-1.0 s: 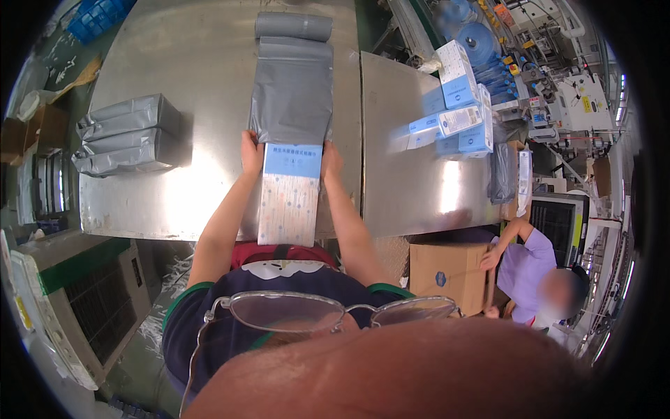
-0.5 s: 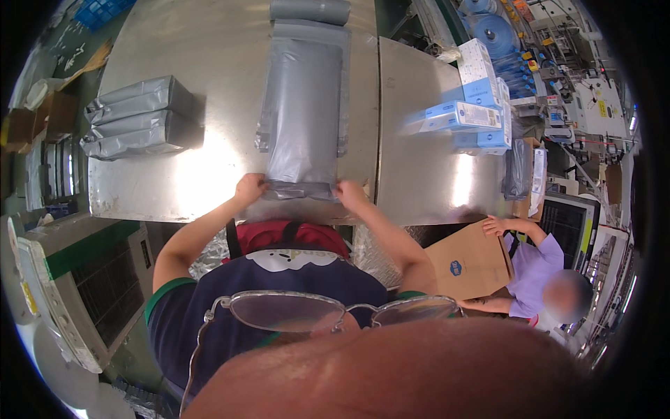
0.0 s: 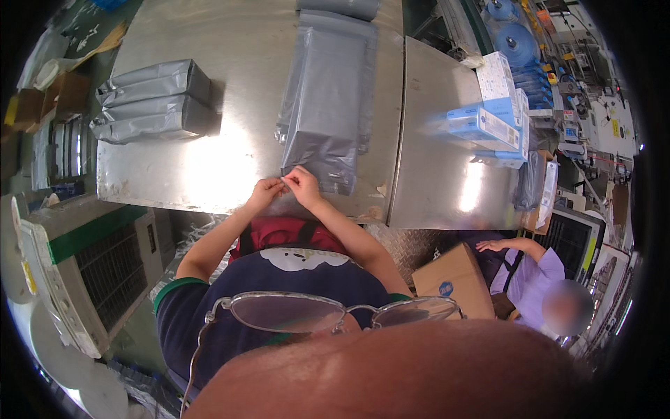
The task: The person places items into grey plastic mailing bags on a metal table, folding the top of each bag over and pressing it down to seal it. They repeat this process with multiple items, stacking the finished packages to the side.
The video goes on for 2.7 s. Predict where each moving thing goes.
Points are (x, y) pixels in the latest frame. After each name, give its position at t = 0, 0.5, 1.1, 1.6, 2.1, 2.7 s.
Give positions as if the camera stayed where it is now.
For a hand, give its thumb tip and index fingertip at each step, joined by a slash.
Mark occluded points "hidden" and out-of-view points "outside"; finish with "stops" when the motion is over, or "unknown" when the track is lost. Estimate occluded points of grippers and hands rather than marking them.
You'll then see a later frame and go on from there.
grey plastic mailing bag: (326, 117) (324, 111) (314, 93) (231, 151) (162, 152) (162, 152)
blue and white tissue pack: (484, 127) (484, 127) (484, 127) (475, 127) (348, 159) (320, 177)
grey plastic mailing bag: hidden hidden hidden (322, 85) (322, 86) (329, 72)
left hand: (283, 187)/(285, 190) (277, 165)/(289, 160) (274, 118)/(271, 108) (174, 171)/(177, 134) (262, 139)/(265, 129) (313, 114)/(312, 111)
right hand: (291, 180)/(294, 176) (360, 182)/(352, 171) (332, 145)/(343, 116) (459, 125)/(470, 91) (374, 137)/(386, 115) (345, 114)/(356, 91)

